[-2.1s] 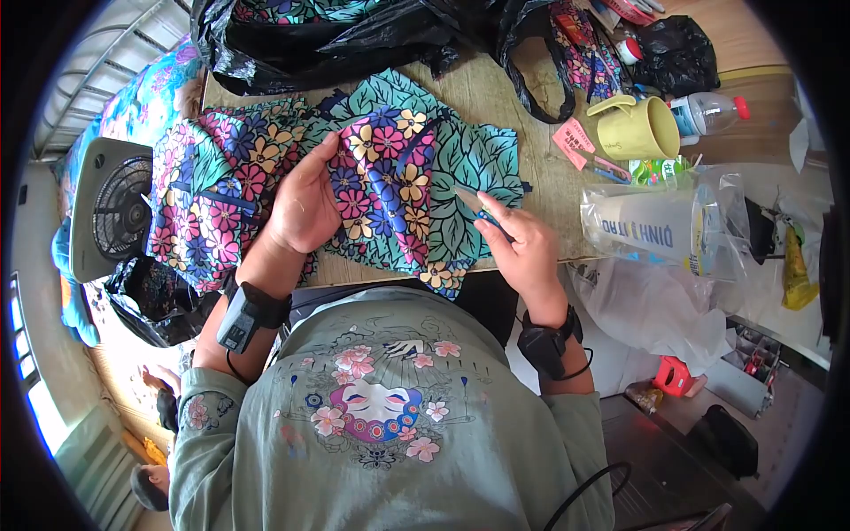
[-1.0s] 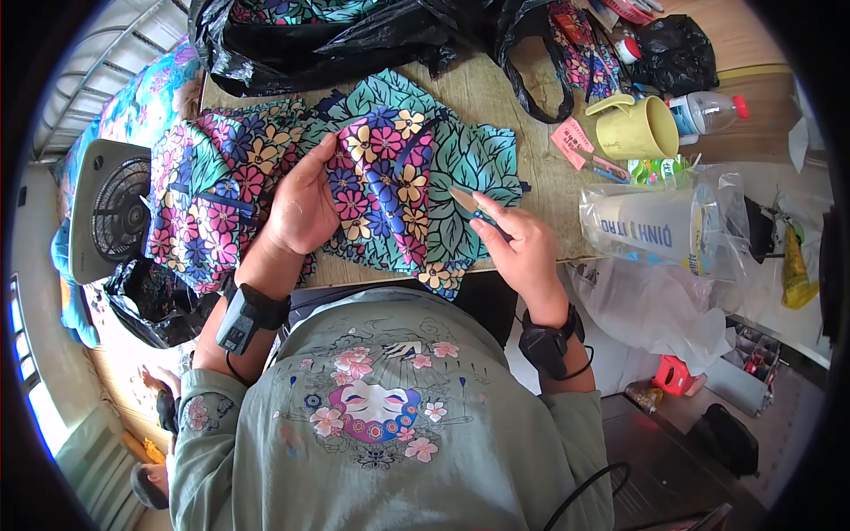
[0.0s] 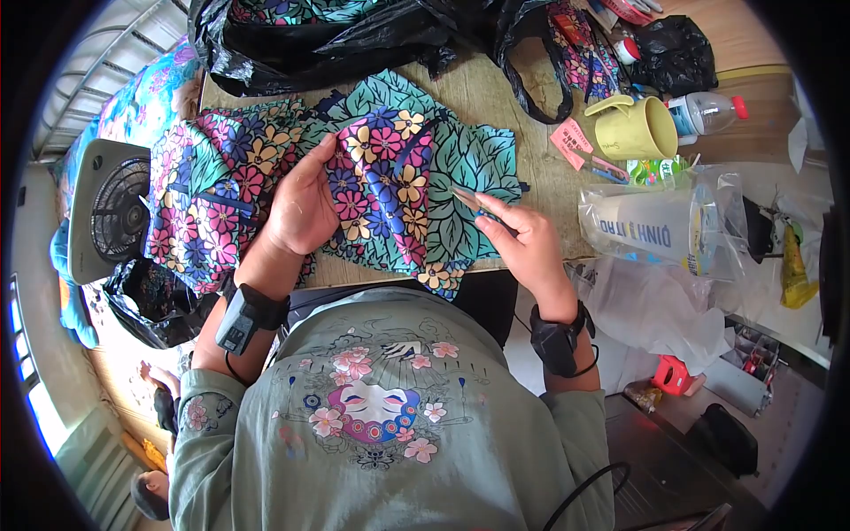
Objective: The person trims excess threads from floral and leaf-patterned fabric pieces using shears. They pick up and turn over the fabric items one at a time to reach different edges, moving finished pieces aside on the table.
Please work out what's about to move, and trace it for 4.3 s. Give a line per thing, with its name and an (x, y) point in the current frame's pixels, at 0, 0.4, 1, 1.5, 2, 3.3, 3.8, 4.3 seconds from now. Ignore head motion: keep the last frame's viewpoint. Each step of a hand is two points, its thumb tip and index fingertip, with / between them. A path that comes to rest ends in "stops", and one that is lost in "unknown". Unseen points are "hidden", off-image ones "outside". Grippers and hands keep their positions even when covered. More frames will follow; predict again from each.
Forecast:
blue-handled thread snips: (479, 208) (477, 207) (504, 192) (528, 191) (531, 194) (475, 216) stops
floral and leaf-patterned fabric piece: (464, 183) (464, 183) (464, 183) (468, 191) (469, 192) hidden (378, 188) (378, 188)
right hand: (477, 225)/(478, 195) (475, 223)/(477, 193) (491, 213)/(500, 187) (514, 195)/(526, 194) (518, 193)/(528, 181) (473, 228)/(476, 199) stops

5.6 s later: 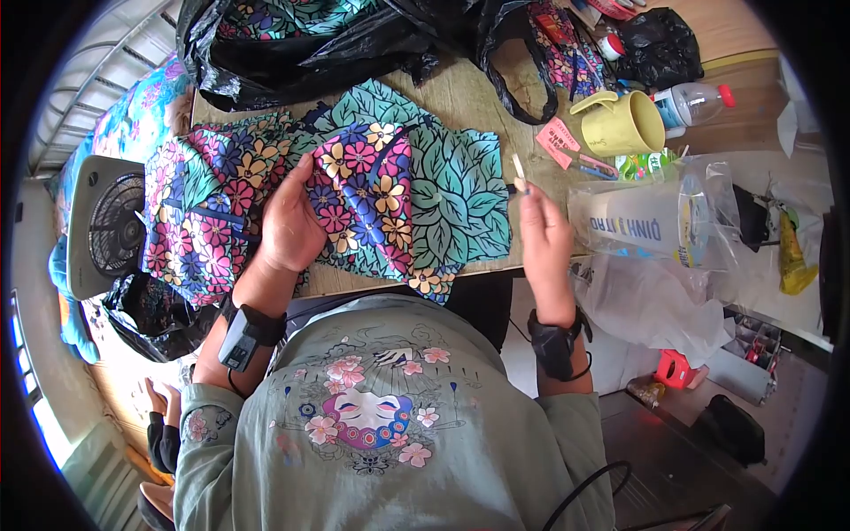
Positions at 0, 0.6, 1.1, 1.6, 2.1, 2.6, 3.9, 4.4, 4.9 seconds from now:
blue-handled thread snips: (521, 179) (525, 192) (415, 174) (409, 212) (465, 213) (461, 209) (522, 182) (516, 194) (515, 189)
floral and leaf-patterned fabric piece: (453, 196) (456, 199) (405, 205) (355, 204) (361, 200) stops
left hand: (304, 157)/(343, 142) (307, 156)/(348, 142) (297, 158)/(333, 146) (327, 170)/(355, 163) (320, 169)/(350, 160) (314, 168)/(342, 161) stops
right hand: (508, 203)/(511, 187) (506, 192)/(520, 188) (389, 180)/(401, 161) (390, 225)/(400, 181) (465, 229)/(465, 196) (460, 223)/(461, 193) (510, 196)/(517, 181) (500, 194)/(512, 190) (500, 189)/(513, 187)

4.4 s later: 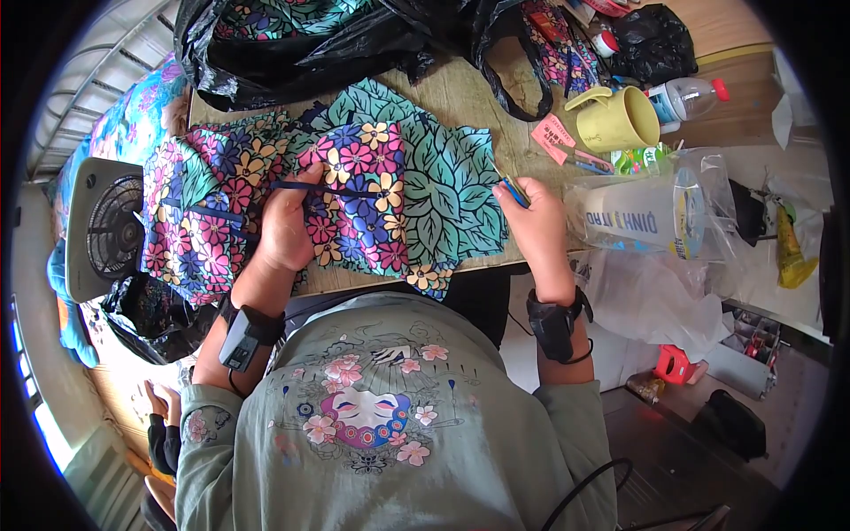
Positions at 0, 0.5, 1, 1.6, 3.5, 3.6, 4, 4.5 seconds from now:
blue-handled thread snips: (513, 190) (511, 185) (510, 181) (448, 169) hidden hidden (466, 213) (460, 211)
floral and leaf-patterned fabric piece: (448, 195) (447, 195) (448, 195) (425, 198) (361, 195) stops
right hand: (497, 190)/(508, 186) (496, 185)/(509, 184) (494, 185)/(505, 182) (421, 175)/(434, 159) unknown

